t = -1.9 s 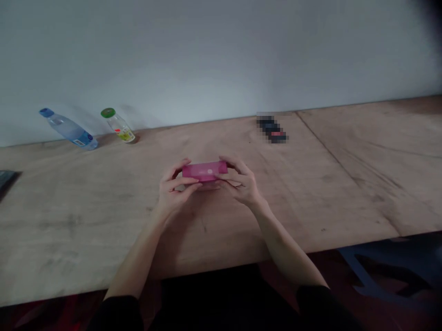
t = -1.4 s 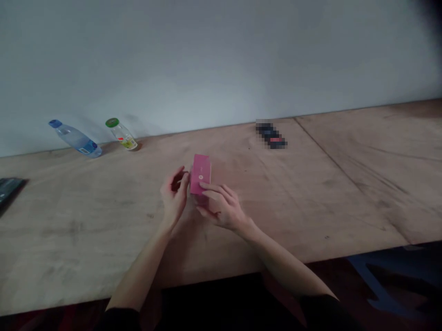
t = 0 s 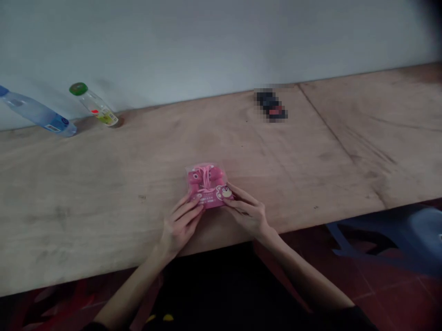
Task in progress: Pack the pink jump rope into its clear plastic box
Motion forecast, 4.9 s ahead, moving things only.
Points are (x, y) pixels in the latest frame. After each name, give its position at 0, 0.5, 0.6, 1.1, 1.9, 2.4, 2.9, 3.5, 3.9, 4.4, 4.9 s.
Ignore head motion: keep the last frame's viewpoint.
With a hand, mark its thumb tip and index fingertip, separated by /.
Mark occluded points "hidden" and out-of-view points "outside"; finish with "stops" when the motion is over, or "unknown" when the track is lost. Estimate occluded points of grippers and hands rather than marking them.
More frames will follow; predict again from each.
clear plastic box with pink flap: (208, 186) (190, 127) (189, 121) (186, 118) (186, 118) (186, 119) (194, 154) (193, 152) (195, 152) (196, 145) (177, 160)
pink jump rope: (207, 178) (189, 123) (188, 117) (185, 113) (185, 113) (185, 115) (191, 145) (191, 144) (192, 144) (192, 140) (171, 156)
left hand: (199, 213)/(206, 206) (186, 142)/(189, 141) (182, 135)/(186, 132) (179, 157)/(174, 140) (178, 162)/(174, 150) (182, 138)/(178, 134) (176, 163)/(181, 176) (186, 174)/(185, 161) (186, 174)/(184, 163) (199, 187)/(197, 172) (186, 180)/(186, 170)
right hand: (224, 205)/(221, 200) (203, 137)/(200, 136) (201, 131)/(197, 127) (206, 150)/(209, 135) (204, 155)/(207, 140) (196, 132)/(199, 126) (213, 152)/(214, 166) (207, 166)/(203, 162) (216, 160)/(214, 163) (194, 160)/(187, 145) (183, 180)/(173, 172)

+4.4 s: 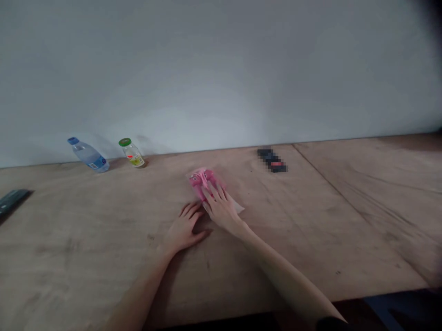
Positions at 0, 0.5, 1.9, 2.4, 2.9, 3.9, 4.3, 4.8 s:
clear plastic box with pink flap: (209, 189) (190, 202) (184, 201) (144, 197) stops
pink jump rope: (206, 185) (186, 197) (228, 215) (213, 206) (207, 208) stops
left hand: (209, 232)/(207, 215) (197, 223)/(198, 213) (189, 215)/(181, 196) (181, 207)/(177, 195) (196, 216)/(200, 207) (201, 209)/(204, 211) (201, 210)/(200, 211) (203, 208)/(202, 207)
right hand: (205, 203)/(200, 188) (193, 222)/(185, 212) (240, 241)/(229, 228) (210, 230)/(203, 216) (211, 213)/(207, 205) (211, 217)/(204, 209) (210, 217)/(204, 208) (209, 214)/(205, 211)

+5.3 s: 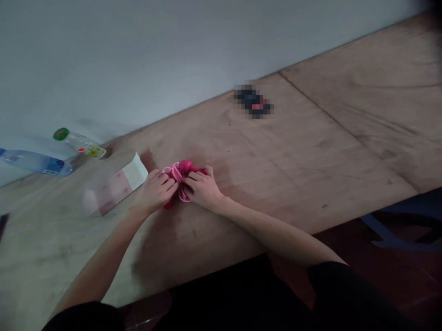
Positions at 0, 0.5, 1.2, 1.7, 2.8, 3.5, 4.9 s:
left hand: (173, 185)/(177, 187) (173, 184)/(178, 189) (174, 182)/(176, 188) (180, 181)/(177, 185) (192, 196)/(192, 190) (196, 204)/(191, 188) (162, 195)/(159, 188)
right hand: (185, 185)/(184, 186) (185, 185)/(184, 185) (184, 185)/(183, 184) (185, 185)/(185, 185) (192, 189)/(192, 189) (215, 159)/(213, 160) (202, 176)/(195, 169)

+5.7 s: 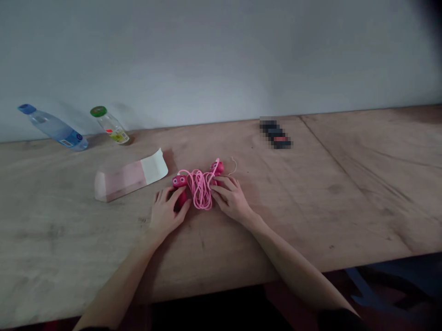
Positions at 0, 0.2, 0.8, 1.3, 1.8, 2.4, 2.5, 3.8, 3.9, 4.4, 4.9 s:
left hand: (187, 200)/(186, 187) (188, 200)/(185, 187) (187, 200)/(184, 187) (188, 203)/(192, 192) (191, 207)/(195, 198) (186, 201)/(188, 190) (186, 201)/(189, 190) (204, 212)/(209, 191) (208, 214)/(211, 193) (216, 214)/(208, 202) (201, 203)/(202, 191)
right hand: (213, 191)/(208, 188) (212, 191)/(206, 189) (209, 199)/(206, 201) (210, 197)/(204, 196) (205, 203)/(209, 201) (212, 193)/(212, 193) (215, 192)/(215, 191) (213, 198)/(208, 195) (212, 202)/(209, 201) (232, 176)/(230, 173) (243, 169)/(238, 170)

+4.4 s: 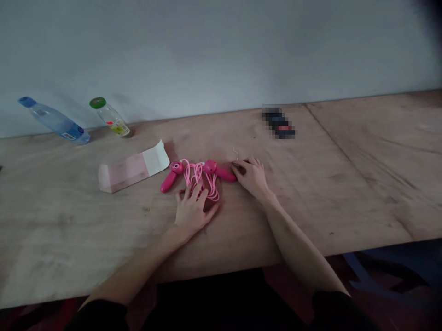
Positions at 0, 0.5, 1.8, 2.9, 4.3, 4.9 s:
thin white twist tie: (237, 155) (238, 153) (228, 174) hidden hidden hidden
left hand: (217, 203)/(210, 192) (202, 193)/(204, 181) (199, 193)/(202, 190) (202, 196)/(201, 197) (199, 184)/(197, 173) (209, 192)/(210, 181)
right hand: (233, 166)/(232, 163) (244, 159)/(239, 160) (221, 178)/(219, 181) (210, 189)/(206, 188) (212, 185)/(206, 182) (214, 186)/(206, 186)

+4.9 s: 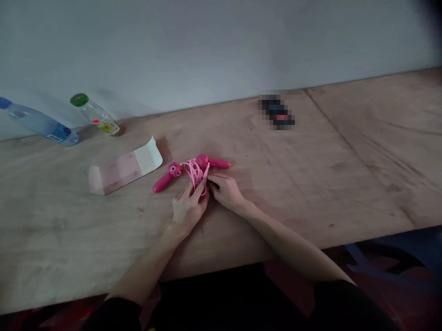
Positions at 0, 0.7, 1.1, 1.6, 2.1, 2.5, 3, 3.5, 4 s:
left hand: (204, 189)/(205, 178) (204, 189)/(202, 181) (202, 189)/(199, 181) (201, 192)/(203, 183) (187, 191)/(191, 182) (182, 188)/(184, 191) (193, 181)/(195, 180) (198, 183)/(200, 181) (201, 187)/(198, 178)
right hand: (210, 183)/(202, 183) (206, 180)/(203, 183) (202, 179)/(198, 180) (201, 178)/(194, 181) (197, 181)/(194, 182) (197, 182)/(193, 182) (200, 181)/(195, 183) (203, 180)/(196, 182) (202, 179)/(197, 180)

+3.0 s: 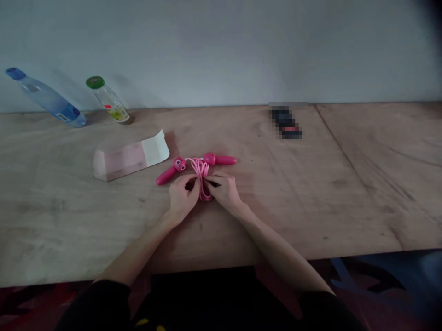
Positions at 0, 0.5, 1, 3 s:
left hand: (198, 178)/(200, 177) (202, 181)/(205, 179) (205, 185)/(202, 175) (206, 186)/(208, 186)
right hand: (205, 179)/(199, 180) (208, 178)/(201, 179) (207, 176)/(202, 178) (205, 182)/(207, 188)

